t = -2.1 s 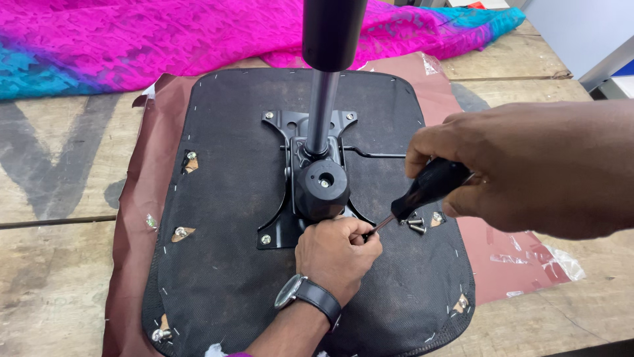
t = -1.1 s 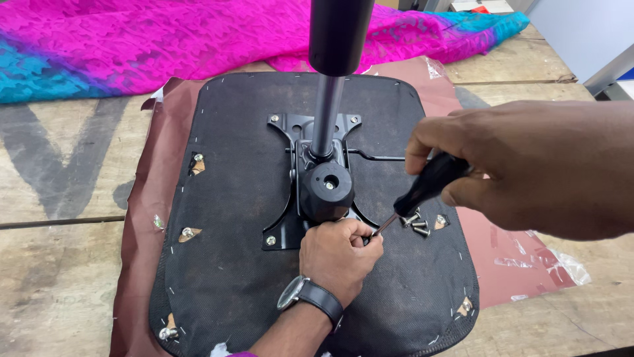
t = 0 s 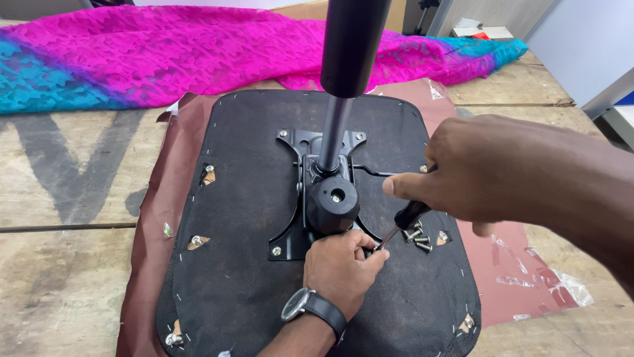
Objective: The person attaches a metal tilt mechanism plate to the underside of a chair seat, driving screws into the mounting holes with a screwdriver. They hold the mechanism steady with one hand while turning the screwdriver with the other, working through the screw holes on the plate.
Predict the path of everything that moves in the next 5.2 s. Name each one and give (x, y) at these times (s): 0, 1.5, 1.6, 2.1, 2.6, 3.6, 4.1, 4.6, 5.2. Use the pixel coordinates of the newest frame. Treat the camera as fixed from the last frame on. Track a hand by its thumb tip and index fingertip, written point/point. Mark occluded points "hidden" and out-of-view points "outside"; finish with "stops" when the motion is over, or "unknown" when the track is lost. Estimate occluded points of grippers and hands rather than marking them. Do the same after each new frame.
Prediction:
black-handled screwdriver: (409, 214) (401, 209) (404, 210) (419, 210) (409, 214) (407, 208) (411, 208) (413, 219) (396, 213)
right hand: (403, 188)/(465, 208) (410, 190)/(475, 224) (424, 192)/(466, 210) (456, 210)/(443, 188) (429, 207)/(472, 204) (417, 199)/(459, 185) (430, 206)/(434, 181) (412, 179)/(485, 221) (411, 224)/(445, 200)

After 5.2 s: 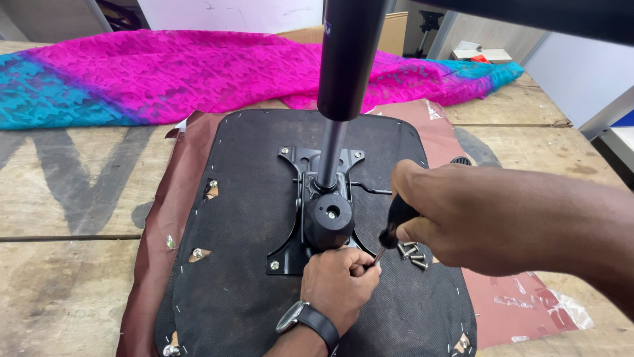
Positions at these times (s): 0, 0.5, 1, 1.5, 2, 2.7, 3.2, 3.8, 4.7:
black-handled screwdriver: (394, 229) (407, 224) (412, 226) (405, 228) (408, 242) (398, 230) stops
left hand: (378, 270)/(372, 266) (380, 275)/(370, 263) (374, 268)/(375, 266) (378, 276)/(367, 268) (379, 267)/(376, 270) (378, 281)/(369, 270) (378, 268)/(376, 270) (387, 273)/(370, 270) (385, 285)/(367, 265)
right hand: (409, 239)/(442, 217) (408, 192)/(466, 235) (440, 226)/(426, 206) (409, 207)/(467, 241) (406, 235)/(409, 208) (402, 196)/(443, 242) (424, 229)/(414, 205) (397, 200)/(463, 238) (418, 223)/(438, 209)

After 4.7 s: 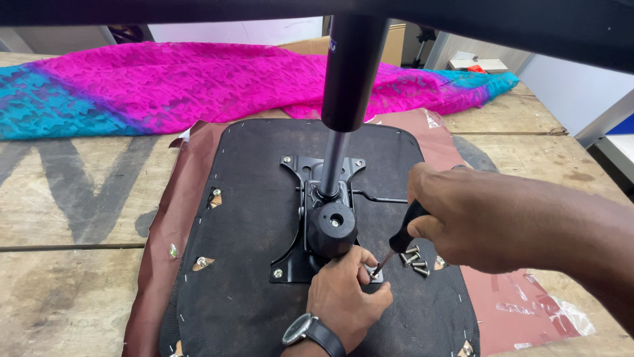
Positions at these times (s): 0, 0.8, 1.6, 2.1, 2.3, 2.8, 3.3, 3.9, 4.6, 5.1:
black-handled screwdriver: (404, 236) (412, 245) (399, 242) (404, 247) (398, 241) (401, 243) (391, 251) (392, 235) (389, 247) (410, 250)
left hand: (388, 290)/(370, 271) (384, 274)/(379, 267) (393, 280)/(378, 265) (388, 273)/(382, 273) (386, 273)/(382, 273) (386, 274)/(383, 267) (387, 274)/(379, 271) (383, 271)/(380, 270) (388, 271)/(377, 262) (387, 274)/(382, 265)
right hand: (421, 229)/(440, 215) (423, 259)/(416, 207) (401, 222)/(458, 257) (419, 248)/(412, 212) (416, 241)/(408, 215) (408, 229)/(466, 255) (401, 230)/(448, 256) (397, 231)/(420, 211) (385, 226)/(439, 251) (434, 264)/(426, 232)

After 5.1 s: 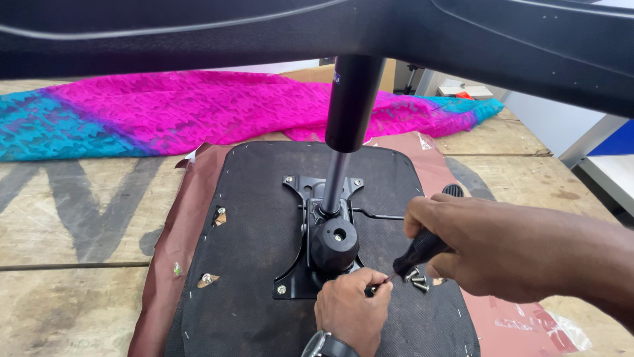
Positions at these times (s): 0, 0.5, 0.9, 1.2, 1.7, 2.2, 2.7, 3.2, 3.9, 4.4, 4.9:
black-handled screwdriver: (410, 259) (404, 248) (390, 251) (395, 249) (402, 259) (395, 254) (387, 251) (402, 257) (389, 246) (393, 252) (394, 250)
left hand: (388, 284)/(383, 276) (387, 284)/(382, 280) (384, 281)/(379, 278) (382, 285)/(376, 276) (383, 288)/(378, 287) (384, 286)/(379, 288) (384, 286)/(375, 288) (386, 285)/(381, 279) stops
right hand: (432, 271)/(424, 242) (412, 248)/(429, 236) (395, 243)/(422, 243) (395, 233)/(440, 249) (407, 267)/(407, 236) (400, 246)/(426, 239) (405, 243)/(424, 245) (435, 265)/(416, 240) (390, 230)/(428, 243) (389, 219)/(424, 252) (416, 247)/(411, 225)

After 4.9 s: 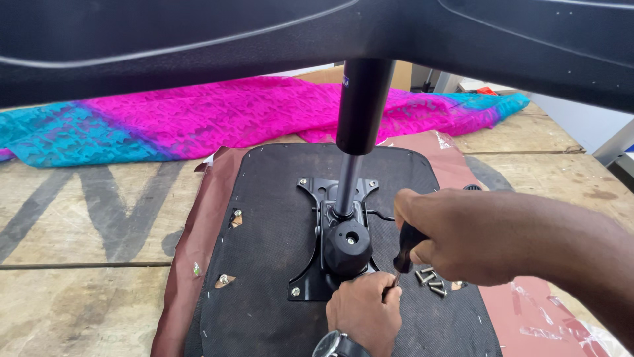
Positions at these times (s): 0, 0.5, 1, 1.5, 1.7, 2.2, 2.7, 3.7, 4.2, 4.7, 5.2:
black-handled screwdriver: (404, 257) (405, 252) (416, 257) (416, 261) (407, 258) (402, 251) (410, 253) (401, 244) (401, 251) (393, 266) (401, 257)
right hand: (426, 254)/(422, 231) (402, 230)/(449, 240) (420, 227)/(465, 263) (428, 254)/(416, 241) (417, 259)/(413, 237) (401, 226)/(439, 243) (410, 226)/(440, 231) (396, 233)/(428, 219) (403, 233)/(435, 238) (362, 213)/(389, 217) (392, 236)/(403, 230)

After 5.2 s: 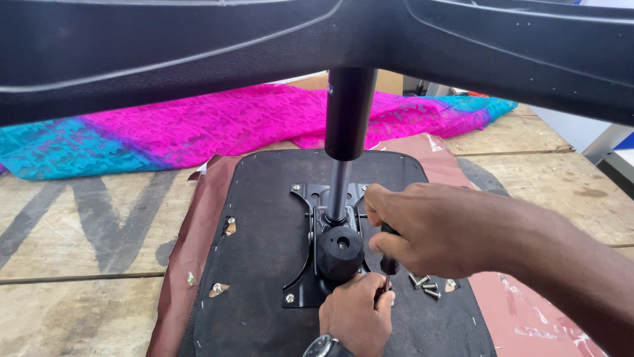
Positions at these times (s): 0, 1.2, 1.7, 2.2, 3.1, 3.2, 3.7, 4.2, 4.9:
black-handled screwdriver: (390, 262) (391, 260) (396, 253) (394, 255) (398, 254) (397, 253) (403, 253) (397, 247) (408, 254)
right hand: (380, 241)/(392, 234) (370, 231)/(407, 237) (372, 223)/(418, 227) (387, 231)/(407, 231) (392, 230)/(401, 224) (399, 234)/(399, 226) (396, 216)/(427, 226) (385, 206)/(431, 225) (400, 210)/(442, 230)

